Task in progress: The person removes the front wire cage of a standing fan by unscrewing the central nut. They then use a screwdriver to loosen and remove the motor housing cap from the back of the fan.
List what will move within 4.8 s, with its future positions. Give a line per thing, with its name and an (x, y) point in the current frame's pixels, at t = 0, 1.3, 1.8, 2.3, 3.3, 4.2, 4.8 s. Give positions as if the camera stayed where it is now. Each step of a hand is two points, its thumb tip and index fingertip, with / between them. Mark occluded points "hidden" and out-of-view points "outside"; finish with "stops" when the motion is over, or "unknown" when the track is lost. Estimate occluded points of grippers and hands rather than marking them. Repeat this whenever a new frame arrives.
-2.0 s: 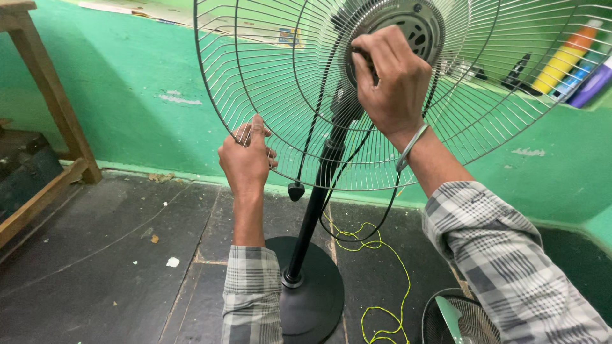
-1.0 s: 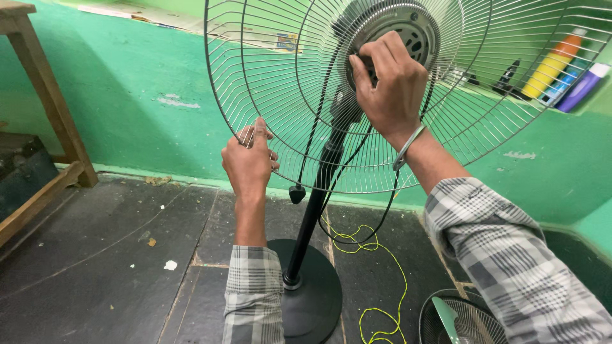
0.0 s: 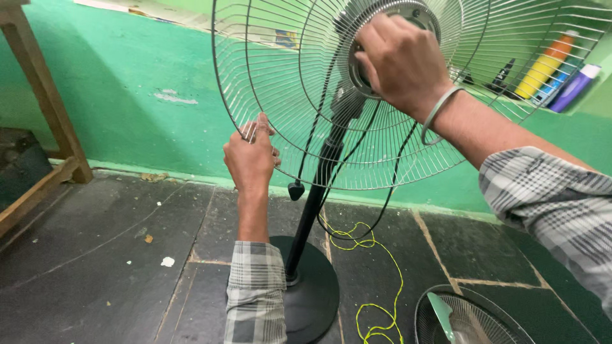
silver wire fan cage: (394, 53) (335, 171) (344, 117) (395, 54) (394, 59) (393, 64) (391, 63)
left hand: (263, 114)/(272, 135) (280, 142)/(284, 153) (276, 134)/(276, 144) (257, 120)/(263, 120) (251, 110)/(264, 126) (251, 109)/(264, 136) (251, 109)/(263, 134)
right hand: (355, 63)/(366, 49) outside outside/(322, 336) (409, 106)/(430, 79) (390, 75)/(403, 71) (419, 20)/(429, 23) (417, 25)/(433, 33)

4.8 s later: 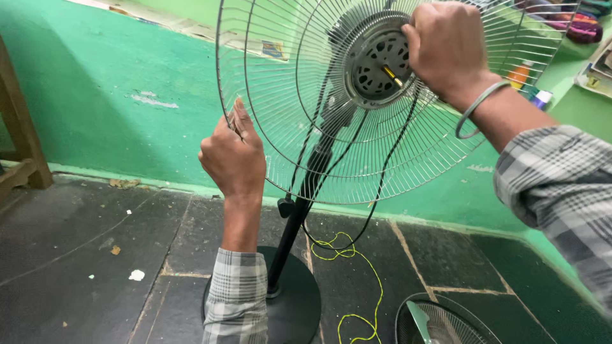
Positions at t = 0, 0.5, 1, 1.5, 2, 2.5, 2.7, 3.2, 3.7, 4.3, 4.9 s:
right hand: (406, 32)/(420, 41) (418, 28)/(432, 35) (416, 38)/(428, 36) (409, 28)/(412, 38) (414, 37)/(419, 33) (409, 25)/(422, 32) (408, 27)/(420, 35) (412, 39)/(422, 35) (410, 26)/(416, 33) (419, 40)/(419, 35) (408, 25)/(415, 29)

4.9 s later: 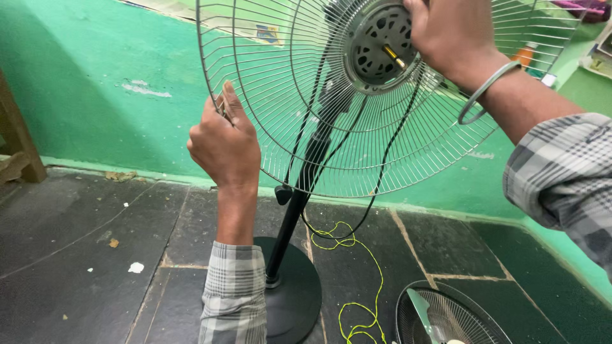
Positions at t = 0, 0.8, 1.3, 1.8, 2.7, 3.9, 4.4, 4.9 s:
right hand: (409, 4)/(416, 7) (408, 19)/(427, 22) (408, 19)/(425, 14) (408, 13)/(421, 18) (409, 12)/(423, 12) (404, 9)/(427, 13) (402, 18)/(415, 8) (403, 6)/(418, 12)

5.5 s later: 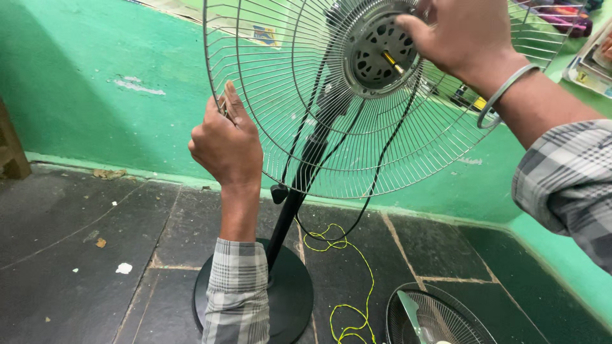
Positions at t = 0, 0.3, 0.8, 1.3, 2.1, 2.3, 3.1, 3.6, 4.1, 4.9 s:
silver wire fan cage: (382, 53) (383, 54) (384, 54) (383, 53) (386, 53) (385, 53) (376, 88) (323, 147) (289, 173) (340, 84)
left hand: (228, 83)/(234, 107) (230, 85)/(235, 110) (229, 85)/(234, 109) (228, 85)/(236, 111) (230, 83)/(236, 112) (229, 82)/(234, 109) (229, 92)/(228, 115) (230, 126)/(233, 136) (219, 148)/(229, 154) (235, 144)/(242, 156)
right hand: (404, 26)/(428, 21) (407, 18)/(421, 20) (406, 28)/(429, 23) (409, 17)/(423, 18) (406, 21)/(422, 25) (410, 27)/(424, 26) (405, 161)/(411, 163) (346, 308)/(349, 306) outside (346, 213)/(340, 199)

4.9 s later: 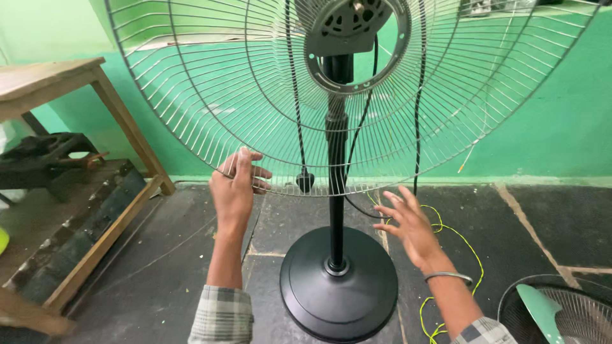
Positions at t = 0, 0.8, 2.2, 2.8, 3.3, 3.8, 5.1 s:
silver wire fan cage: (358, 53) (432, 62) outside outside (520, 341) stops
black-handled screwdriver: outside outside outside outside outside hidden (329, 306)
left hand: (244, 148)/(261, 156) (267, 137)/(286, 148) outside outside (358, 324)/(352, 316) outside/(288, 340) (286, 160)/(276, 152)
right hand: (397, 199)/(400, 183) (491, 179)/(462, 158) outside outside (453, 287)/(455, 287) outside (333, 290)/(327, 295)

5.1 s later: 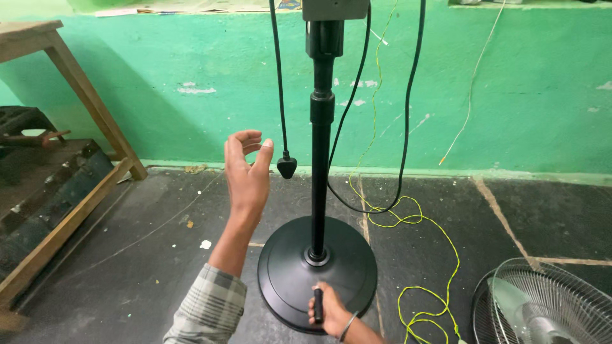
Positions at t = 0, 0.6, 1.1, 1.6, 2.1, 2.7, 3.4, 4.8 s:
black-handled screwdriver: (318, 304) (346, 235) (363, 173) outside outside outside outside outside
black power cord with plug: (287, 166) (287, 166) (296, 203) (229, 240) (188, 189) (222, 43) (263, 178) (287, 172)
left hand: (269, 144)/(257, 136) (306, 143)/(279, 107) (301, 133)/(305, 115) (265, 121)/(263, 85) (241, 105)/(245, 69) (231, 95)/(231, 62) (281, 131)/(272, 79) (203, 98)/(195, 61)
right hand: (319, 286)/(312, 291) (345, 244)/(336, 222) (380, 182)/(378, 141) (394, 2)/outside outside outside (362, 1)/outside outside

